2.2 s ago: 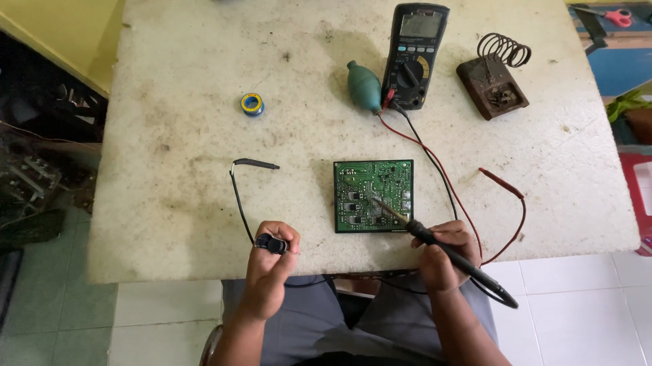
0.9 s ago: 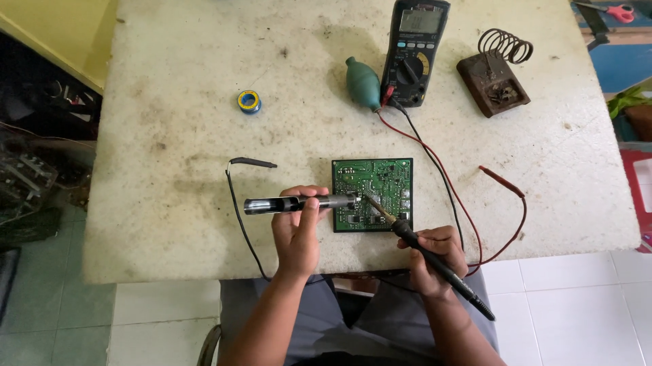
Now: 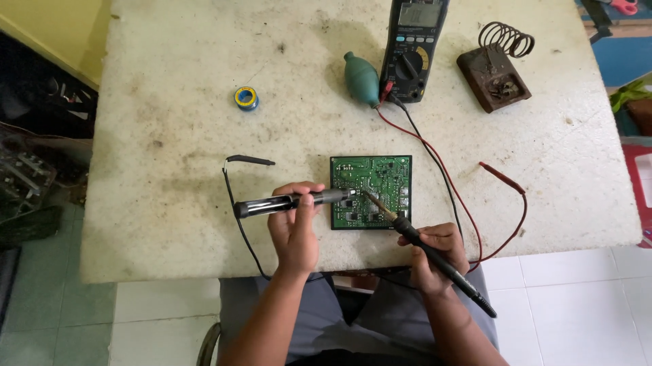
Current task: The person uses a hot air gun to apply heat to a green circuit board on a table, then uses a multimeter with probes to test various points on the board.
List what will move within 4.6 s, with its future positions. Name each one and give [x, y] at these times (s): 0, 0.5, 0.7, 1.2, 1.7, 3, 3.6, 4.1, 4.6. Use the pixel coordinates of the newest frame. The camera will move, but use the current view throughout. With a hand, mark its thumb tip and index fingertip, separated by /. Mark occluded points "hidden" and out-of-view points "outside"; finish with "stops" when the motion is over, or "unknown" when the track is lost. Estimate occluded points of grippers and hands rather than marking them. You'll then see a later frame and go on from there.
black desoldering pump: [293, 201] [262, 214] [308, 156] [315, 107] stops
black soldering iron: [425, 249] [429, 251] [429, 252] [433, 248] [638, 158] [544, 49] [532, 59] stops
left hand: [308, 195]/[308, 193] [282, 207]/[278, 200] [322, 148]/[317, 149] [343, 119]/[326, 97] [342, 120]/[328, 98] [343, 120]/[328, 97] [342, 123]/[327, 98] [321, 116]/[320, 96] [305, 184]/[287, 165]
right hand: [406, 246]/[415, 236] [416, 247]/[421, 239] [416, 248]/[421, 240] [426, 244]/[428, 241] [642, 175]/outside [533, 46]/[546, 42] [506, 95]/[520, 89] [507, 179]/[485, 155] [484, 188]/[477, 177]

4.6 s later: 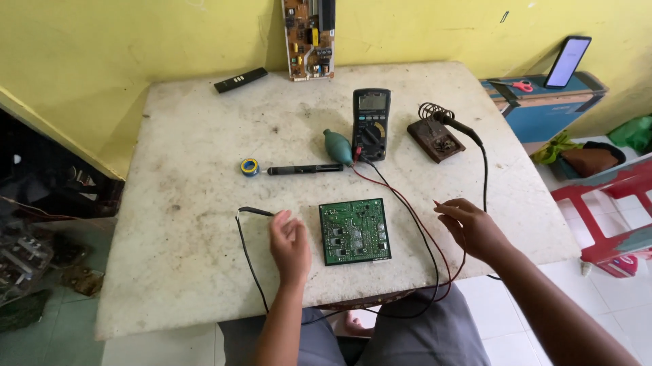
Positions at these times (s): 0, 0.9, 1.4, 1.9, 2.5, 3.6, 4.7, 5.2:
black multimeter probe: [258, 211] [295, 226] [295, 228] [290, 227] [296, 229] stops
red multimeter probe: [448, 211] [408, 245] [357, 229] [349, 233] stops
left hand: [299, 227]/[284, 213] [312, 228]/[306, 222] [315, 223]/[306, 222] [309, 220]/[299, 223] [315, 222]/[306, 223] stops
right hand: [440, 217]/[434, 210] [411, 254]/[397, 244] [348, 228]/[352, 229] [343, 234]/[347, 236] stops

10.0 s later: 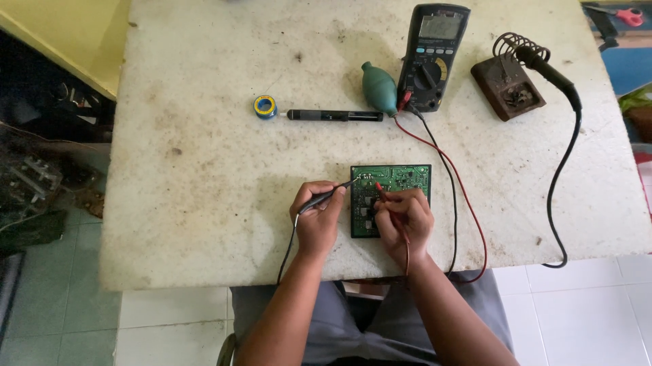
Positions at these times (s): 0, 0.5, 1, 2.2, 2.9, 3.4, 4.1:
left hand: [342, 188]/[331, 190] [340, 188]/[330, 191] [341, 188]/[330, 191] [341, 188]/[330, 191] [342, 191]/[331, 194] [354, 192]/[344, 195] [356, 192]/[347, 194]

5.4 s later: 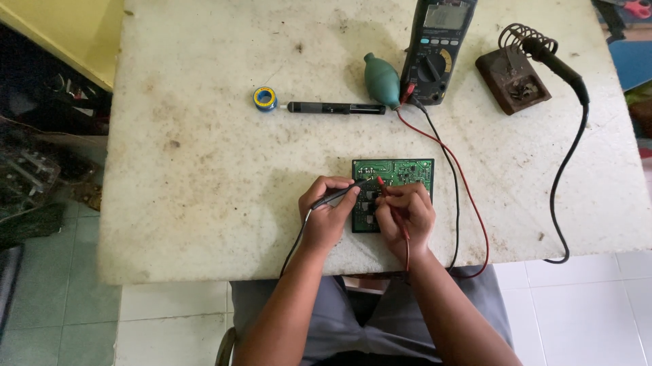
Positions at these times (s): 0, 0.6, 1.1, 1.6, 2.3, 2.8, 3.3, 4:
right hand: [383, 199]/[388, 204] [384, 198]/[389, 204] [383, 199]/[389, 203] [397, 207]/[402, 215] [394, 208]/[395, 215] stops

